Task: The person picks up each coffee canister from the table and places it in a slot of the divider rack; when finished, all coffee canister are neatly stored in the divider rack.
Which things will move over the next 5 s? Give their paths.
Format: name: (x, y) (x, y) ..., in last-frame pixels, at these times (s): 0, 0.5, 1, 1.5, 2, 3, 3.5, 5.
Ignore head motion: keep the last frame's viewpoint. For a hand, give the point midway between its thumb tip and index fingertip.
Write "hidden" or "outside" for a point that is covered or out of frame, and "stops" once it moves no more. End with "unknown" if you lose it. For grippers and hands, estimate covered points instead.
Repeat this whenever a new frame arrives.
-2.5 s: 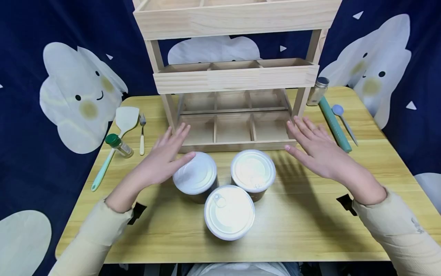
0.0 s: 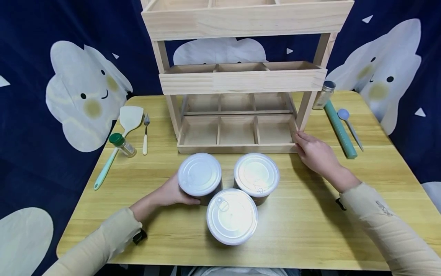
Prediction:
brown coffee canister with white lid: (201, 179) (198, 167) (196, 136) (196, 124) (196, 119) (199, 120) (198, 121) (199, 124)
left hand: (199, 181) (196, 168) (195, 135) (194, 120) (194, 115) (197, 120) (193, 123) (213, 215)

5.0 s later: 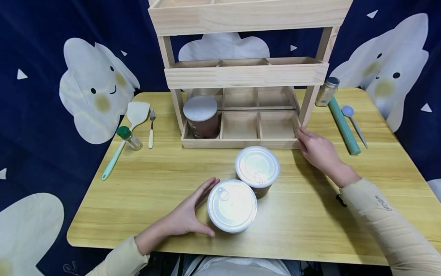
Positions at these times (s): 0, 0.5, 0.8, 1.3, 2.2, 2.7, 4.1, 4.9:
blue coffee canister with white lid: (232, 207) (232, 207) (232, 207) (232, 207) (225, 205) (209, 183) (225, 126) (242, 115)
left hand: (214, 205) (221, 206) (227, 209) (229, 209) (221, 207) (206, 183) (222, 123) (238, 111)

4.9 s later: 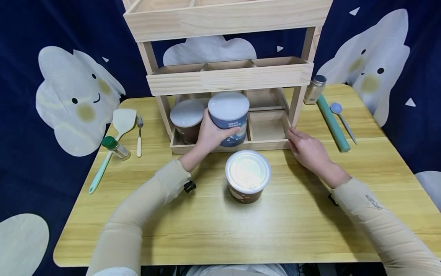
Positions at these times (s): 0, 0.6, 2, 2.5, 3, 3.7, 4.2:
left hand: (226, 115) (228, 110) (225, 121) (210, 167) (225, 180) (241, 178) (246, 176)

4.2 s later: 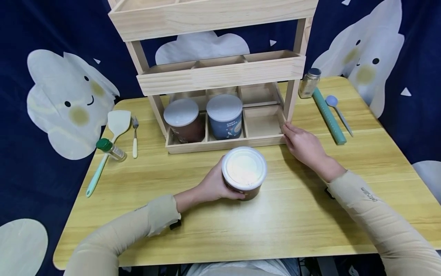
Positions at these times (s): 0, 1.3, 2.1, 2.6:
dark red coffee canister with white lid: (244, 174) (269, 121) (270, 109) (268, 108)
left hand: (241, 174) (265, 118) (268, 105) (266, 105)

